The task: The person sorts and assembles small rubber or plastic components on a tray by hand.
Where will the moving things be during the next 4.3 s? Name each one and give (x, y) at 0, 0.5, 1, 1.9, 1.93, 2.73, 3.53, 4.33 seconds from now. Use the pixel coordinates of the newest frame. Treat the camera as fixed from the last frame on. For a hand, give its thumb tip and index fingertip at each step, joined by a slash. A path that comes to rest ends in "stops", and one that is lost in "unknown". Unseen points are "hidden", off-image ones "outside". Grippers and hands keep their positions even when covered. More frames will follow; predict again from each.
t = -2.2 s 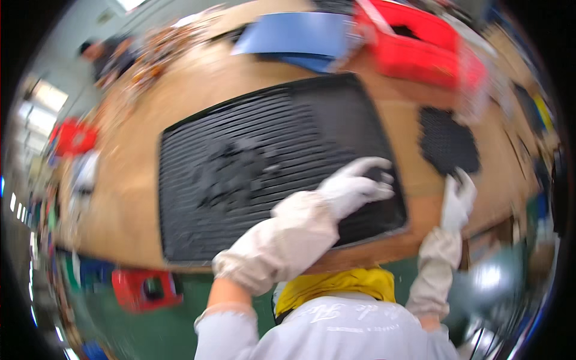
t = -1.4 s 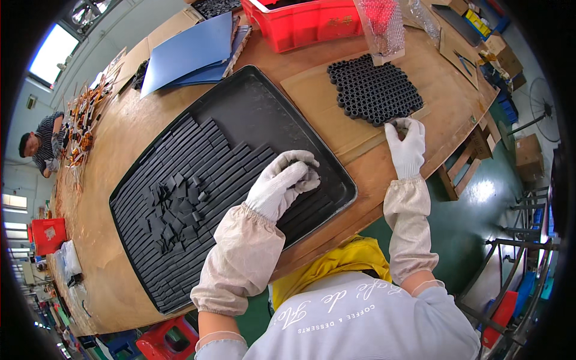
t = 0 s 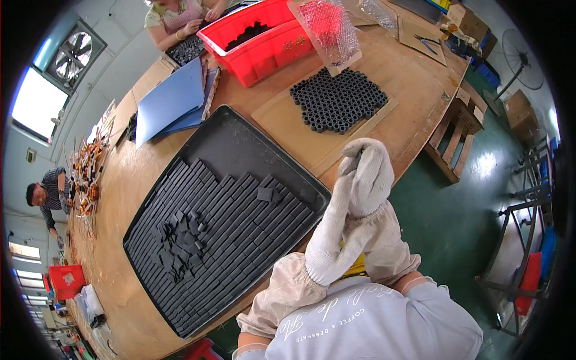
short dark grey tube: (374, 153) (411, 125) hidden hidden hidden hidden (310, 219) hidden
flat black rubber sleeve: (265, 193) (265, 193) hidden hidden hidden hidden (243, 186) hidden
left hand: (363, 231)/(354, 183) (396, 217)/(416, 184) (204, 184)/(272, 145) (279, 176)/(277, 172) (284, 184)/(284, 179) (282, 204)/(275, 187) (224, 185)/(236, 171) (291, 208)/(297, 198)
right hand: (376, 143)/(351, 149) (430, 119)/(403, 119) (320, 210)/(309, 195) (313, 240)/(314, 233) (323, 226)/(324, 219) (320, 197)/(322, 189) (293, 228)/(289, 222) (306, 209)/(292, 197)

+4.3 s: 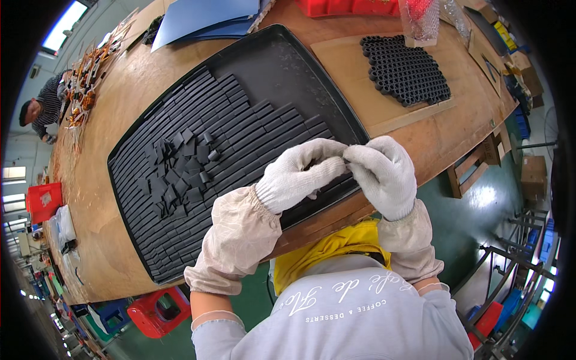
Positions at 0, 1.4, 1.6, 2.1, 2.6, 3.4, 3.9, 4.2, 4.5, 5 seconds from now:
short dark grey tube: hidden hidden (375, 145) hidden hidden hidden (366, 153) (360, 158) (364, 155) (372, 151)
left hand: (341, 162)/(344, 152) (335, 154)/(338, 150) (327, 150)/(333, 142) (343, 164)/(342, 154) (339, 160)/(340, 150) (340, 164)/(341, 164) (322, 151)/(337, 146) (338, 159)/(345, 150) (341, 163)/(342, 155) (330, 159)/(340, 151)
right hand: (353, 168)/(348, 150) (361, 159)/(356, 141) (370, 156)/(370, 133) (351, 165)/(348, 152) (348, 167)/(344, 151) (352, 173)/(344, 162) (362, 163)/(362, 142) (357, 167)/(357, 149) (351, 169)/(346, 158) (369, 158)/(371, 139)

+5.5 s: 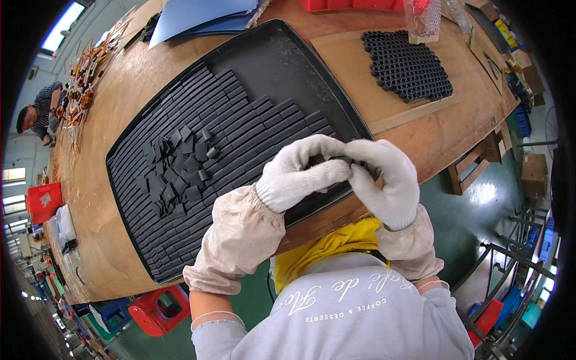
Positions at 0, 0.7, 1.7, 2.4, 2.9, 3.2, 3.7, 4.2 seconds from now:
left hand: (343, 163)/(346, 149) (327, 149)/(336, 154) (325, 151)/(334, 156) (325, 149)/(336, 157) (325, 147)/(334, 157) (328, 148)/(336, 156) (325, 146)/(335, 153) (330, 147)/(335, 148)
right hand: (353, 166)/(351, 153) (351, 172)/(352, 158) (368, 163)/(361, 148) (363, 168)/(355, 152) (359, 170)/(356, 152) (369, 171)/(367, 151) (361, 168)/(360, 148) (357, 168)/(360, 150)

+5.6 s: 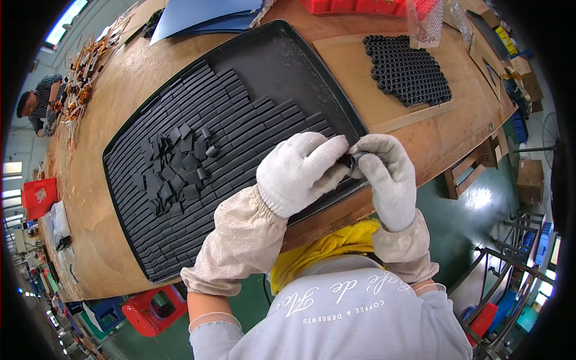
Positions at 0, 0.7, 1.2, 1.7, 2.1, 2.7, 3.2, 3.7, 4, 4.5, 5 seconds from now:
short dark grey tube: (356, 158) (358, 160) (355, 155) (334, 149) (282, 111) (279, 106) (283, 105) (274, 108) (283, 95) (281, 100) (279, 99)
flat black rubber sleeve: (346, 160) (344, 158) (342, 155) (318, 149) (274, 118) (265, 111) (266, 109) (265, 114) (272, 101) stops
left hand: (337, 171)/(346, 139) (338, 170)/(347, 135) (322, 154)/(338, 142) (306, 138)/(317, 127) (260, 112)/(270, 99) (248, 110)/(253, 91) (249, 109)/(254, 92) (250, 115)/(256, 97) (273, 118)/(263, 85) (276, 119)/(264, 89) (277, 118)/(269, 97)
right hand: (364, 158)/(360, 145) (368, 156)/(358, 143) (364, 151)/(358, 139) (344, 142)/(336, 131) (289, 106)/(287, 94) (285, 95)/(282, 87) (285, 94)/(282, 91) (278, 107)/(277, 97) (288, 90)/(287, 82) (284, 94)/(285, 84) (283, 102)/(287, 89)

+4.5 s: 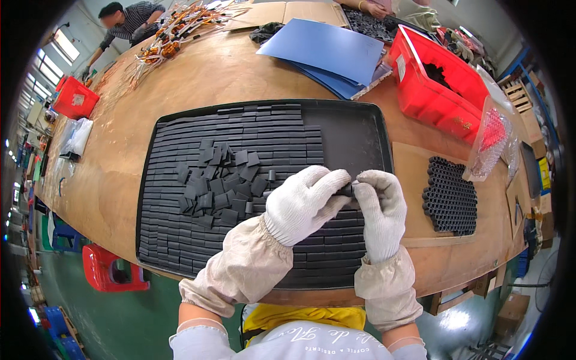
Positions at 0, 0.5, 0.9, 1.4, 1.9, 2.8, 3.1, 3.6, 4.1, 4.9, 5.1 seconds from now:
short dark grey tube: (354, 188) (352, 185) (342, 179) (326, 161) (308, 143) hidden hidden hidden hidden hidden hidden
flat black rubber sleeve: (345, 190) (341, 186) (337, 179) (323, 161) (308, 143) hidden hidden hidden hidden hidden hidden
left hand: (340, 201)/(347, 173) (341, 199)/(344, 180) (337, 186)/(339, 178) (333, 190)/(336, 185) (304, 155)/(305, 140) (301, 122)/(313, 118) (299, 125)/(312, 119) (304, 125)/(321, 122) (327, 205)/(346, 164) (308, 234)/(326, 218) (311, 241)/(327, 224)
right hand: (359, 186)/(362, 176) (353, 190)/(363, 182) (347, 187)/(348, 181) (345, 191)/(346, 183) (371, 266)/(375, 257) (360, 287)/(366, 281) (341, 294)/(346, 289) (321, 306)/(323, 300) (274, 309)/(272, 307) (269, 293)/(267, 289) (280, 284)/(277, 280)

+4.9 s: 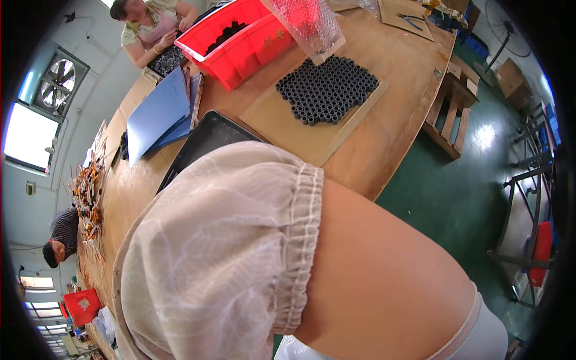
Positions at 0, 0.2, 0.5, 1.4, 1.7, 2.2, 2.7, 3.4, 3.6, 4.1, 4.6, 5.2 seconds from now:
short dark grey tube: hidden hidden hidden (354, 120) (349, 119) (298, 178) (298, 177) (290, 178) (292, 180) (297, 148) hidden hidden
flat black rubber sleeve: hidden hidden hidden hidden hidden (287, 190) (291, 188) (286, 183) (287, 185) (294, 150) hidden hidden
left hand: (251, 233)/(255, 211) (257, 236)/(261, 212) (247, 228)/(248, 203) (275, 190)/(279, 176) (276, 193)/(273, 172) (280, 199)/(289, 188) (291, 199)/(289, 175) (292, 193)/(281, 176) (293, 193)/(283, 177) (300, 198)/(299, 179) (316, 215)/(331, 202) (242, 181)/(274, 168)
right hand: (270, 293)/(266, 292) (266, 281)/(262, 281) (242, 254)/(237, 253) (345, 124)/(345, 116) (342, 123)/(342, 116) (306, 184)/(302, 171) (305, 182)/(302, 169) (302, 180)/(296, 177) (305, 183)/(296, 178) (302, 153)/(291, 139) (280, 168)/(262, 167) (290, 209)/(271, 190)

